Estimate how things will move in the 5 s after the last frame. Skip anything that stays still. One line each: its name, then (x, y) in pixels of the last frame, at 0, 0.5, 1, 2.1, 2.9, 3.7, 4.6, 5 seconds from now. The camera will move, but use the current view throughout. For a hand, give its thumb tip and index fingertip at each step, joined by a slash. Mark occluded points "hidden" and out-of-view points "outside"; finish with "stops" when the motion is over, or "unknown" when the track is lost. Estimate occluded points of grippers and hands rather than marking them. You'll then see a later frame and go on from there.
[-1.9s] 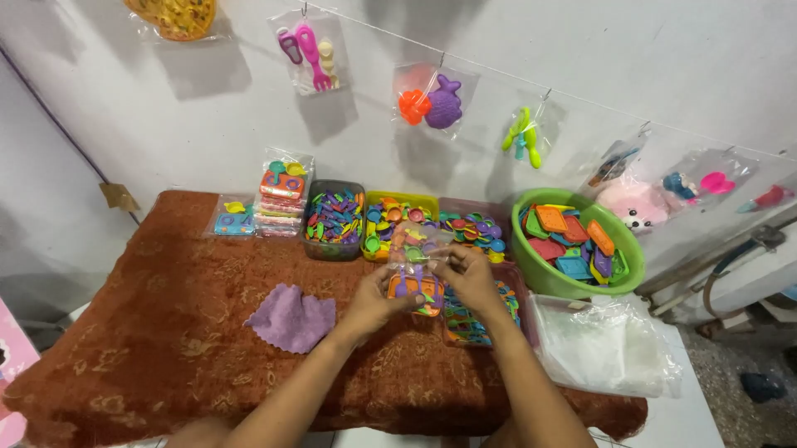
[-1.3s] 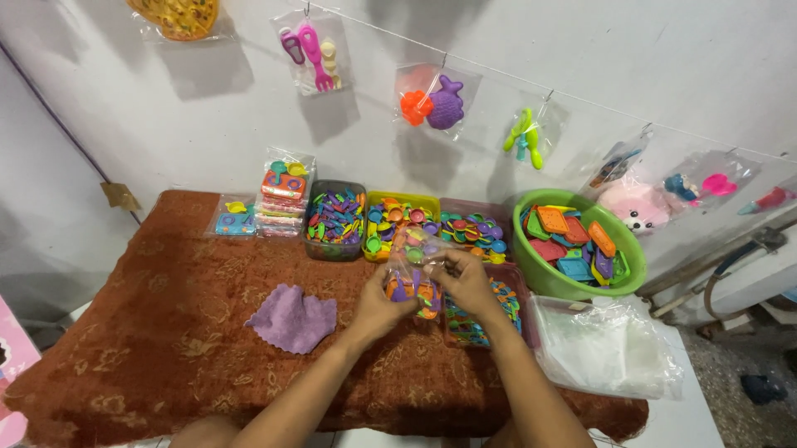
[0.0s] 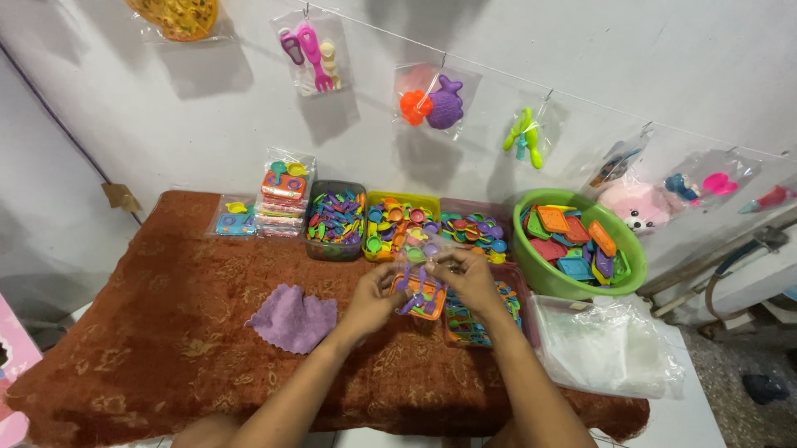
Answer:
clear plastic bag with orange toy stove: (420, 283) (423, 281) (423, 283) (420, 277) (405, 284) (380, 305) (394, 324) (393, 321)
left hand: (412, 295)/(407, 269) (411, 284)/(409, 272) (423, 303)/(411, 267) (425, 308)/(415, 263) (402, 268)/(411, 264) (386, 258)/(390, 265) (417, 300)/(417, 306) (412, 296)/(418, 300)
right hand: (427, 267)/(430, 258) (419, 273)/(429, 264) (425, 265)/(435, 254) (410, 272)/(412, 262) (422, 269)/(439, 232) (411, 315)/(413, 310) (434, 269)/(438, 256) (431, 266)/(435, 261)

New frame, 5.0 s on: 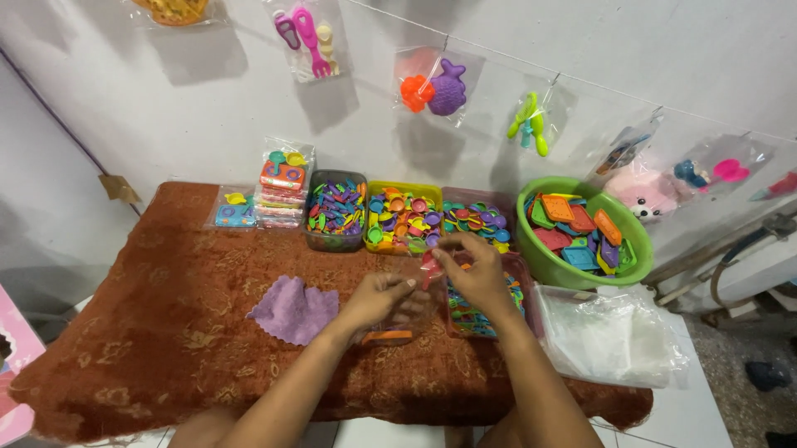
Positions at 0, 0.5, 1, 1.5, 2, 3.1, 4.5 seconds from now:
clear plastic bag with orange toy stove: (394, 309) (393, 308) (392, 307) (392, 305) (394, 302) (411, 289) (415, 285)
left hand: (413, 283)/(419, 288) (409, 281)/(413, 282) (410, 279)/(415, 283) (409, 279)/(414, 283) (412, 280)/(415, 284) (420, 294)/(413, 264) (408, 304)/(414, 278)

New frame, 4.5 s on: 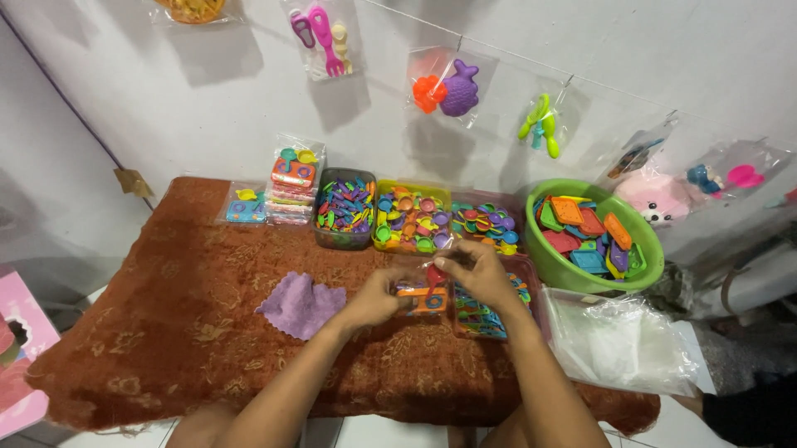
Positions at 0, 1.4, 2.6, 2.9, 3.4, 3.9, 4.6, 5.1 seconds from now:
clear plastic bag with orange toy stove: (422, 286) (420, 282) (392, 255) (385, 254) (396, 277) (419, 306) (400, 305) (399, 306)
small yellow toy pot: hidden hidden (378, 300) (374, 307) (419, 253) (425, 252) (437, 249) (437, 248)
small red toy pan: (435, 274) (433, 276) (400, 251) (395, 248) (409, 276) (433, 317) (411, 322) (410, 325)
left hand: (415, 305)/(422, 279) (412, 299)/(419, 279) (386, 247)/(385, 243) (381, 245)/(383, 241) (397, 268)/(396, 267) (420, 310)/(421, 302) (414, 265)/(423, 274) (416, 276)/(425, 279)
right hand: (436, 265)/(437, 258) (432, 260)/(433, 249) (417, 277)/(411, 272) (377, 313)/(373, 311) (437, 258)/(423, 248) (435, 249)/(442, 237) (437, 246)/(441, 239) (437, 251)/(437, 248)

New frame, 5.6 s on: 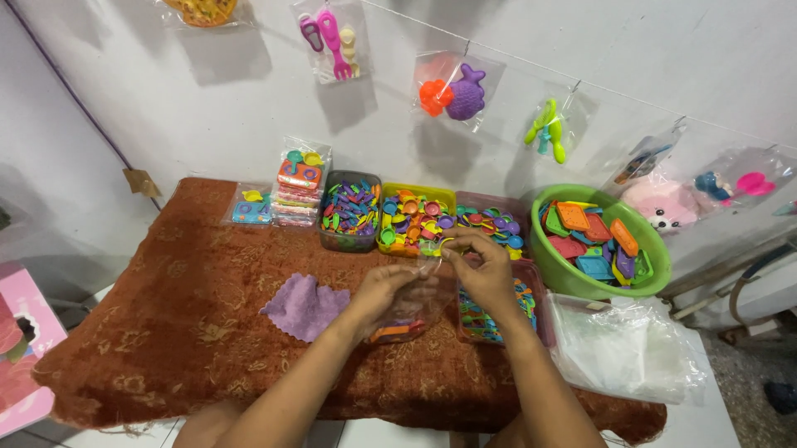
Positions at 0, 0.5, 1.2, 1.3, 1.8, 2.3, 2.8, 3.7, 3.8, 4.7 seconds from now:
clear plastic bag with orange toy stove: (403, 307) (401, 309) (400, 308) (400, 309) (402, 307) (402, 298) (413, 279) (417, 284) (418, 284) (413, 274)
small yellow toy pot: (438, 250) (429, 259) (424, 269) (424, 269) (425, 287) (413, 287) (432, 260) (416, 275) (414, 277) (404, 261)
small red toy pan: (416, 326) (416, 325) (415, 326) (415, 326) (413, 329) (413, 310) (426, 289) (431, 288) (431, 285) (429, 263)
left hand: (415, 274)/(425, 279) (410, 267)/(418, 269) (408, 266)/(415, 267) (407, 266)/(415, 267) (414, 265)/(415, 260) (409, 279)/(404, 259) (421, 304)/(417, 264) (425, 300)/(421, 286) (426, 300)/(422, 285) (414, 268)/(414, 265)
right hand: (445, 252)/(445, 248) (435, 262)/(434, 260) (431, 264)/(433, 263) (429, 263)/(432, 263) (434, 262)/(430, 258) (420, 282)/(428, 247) (441, 253)/(444, 246) (425, 268)/(428, 256) (423, 269)/(427, 256) (424, 286)/(429, 234)

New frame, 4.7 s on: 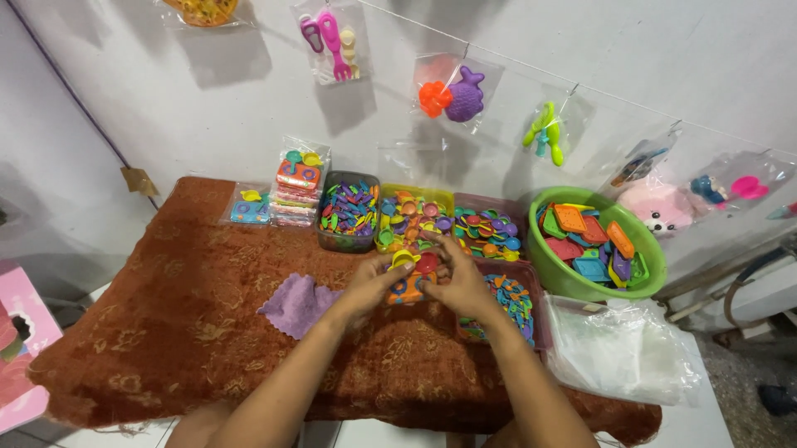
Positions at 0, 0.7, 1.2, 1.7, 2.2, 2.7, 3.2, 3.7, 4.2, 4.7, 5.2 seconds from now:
clear plastic bag with orange toy stove: (411, 275) (416, 270) (415, 267) (410, 264) (411, 263) (427, 280) (418, 266) (423, 259) (407, 237) (213, 132) (255, 186)
small yellow toy pot: (402, 261) (411, 266) (408, 266) (402, 264) (403, 262) (418, 275) (408, 252) (416, 242) (397, 225) (196, 118) (247, 169)
small red toy pan: (427, 264) (431, 270) (431, 271) (425, 270) (427, 268) (439, 278) (433, 252) (441, 245) (424, 224) (229, 109) (268, 171)
left hand: (412, 269)/(412, 266) (408, 259)/(410, 253) (401, 252)/(403, 245) (391, 244)/(379, 234) (395, 252)/(393, 239) (414, 267)/(396, 234) (414, 270)/(400, 239) (411, 267)/(399, 243) (396, 252)/(387, 232) (230, 164)/(223, 147) (267, 204)/(259, 202)
right hand: (421, 287)/(427, 236) (436, 251)/(438, 246) (440, 247)/(444, 243) (440, 249)/(446, 242) (438, 253)/(441, 246) (442, 254)/(447, 246) (427, 270)/(441, 230) (429, 260)/(442, 229) (444, 249)/(455, 221) (534, 254)/(558, 211) (538, 309)/(558, 252)

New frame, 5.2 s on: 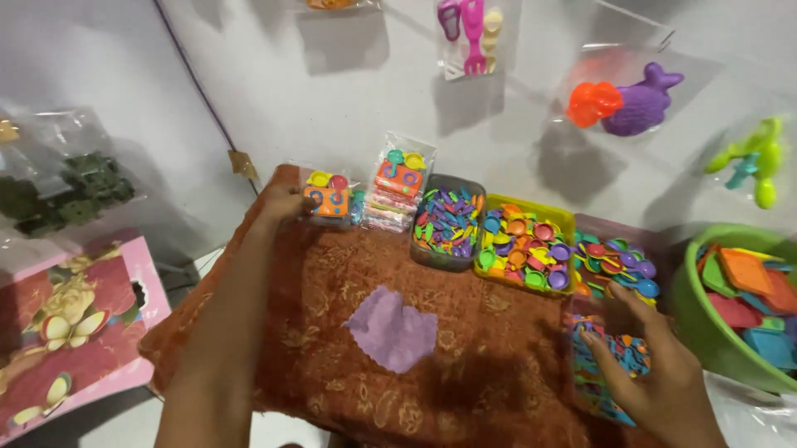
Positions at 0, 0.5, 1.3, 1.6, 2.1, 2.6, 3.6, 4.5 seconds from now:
clear plastic bag with orange toy stove: (325, 197) (345, 182) (311, 179) stops
small yellow toy pot: (319, 179) (341, 166) (311, 164) stops
small red toy pan: (337, 183) (360, 171) (326, 168) stops
purple cloth: (394, 329) (394, 329) (344, 312) (311, 316) hidden (611, 236) (521, 241) (542, 212)
blue toy stove: hidden hidden hidden hidden (603, 203) (465, 250) (471, 250) (462, 250)
left hand: (315, 203)/(307, 201) (326, 188)/(327, 186) (309, 301)/(292, 285) (283, 310)/(268, 311) (369, 227)/(361, 232) (426, 242)/(444, 237) (454, 240)/(451, 245) (463, 274)/(458, 226)
right hand: (592, 345)/(620, 289) (595, 364)/(615, 296) (475, 276)/(475, 250) (556, 206)/(564, 207) (603, 213)/(601, 217) (448, 265)/(462, 259) (443, 271)/(498, 210) (463, 255)/(480, 236)

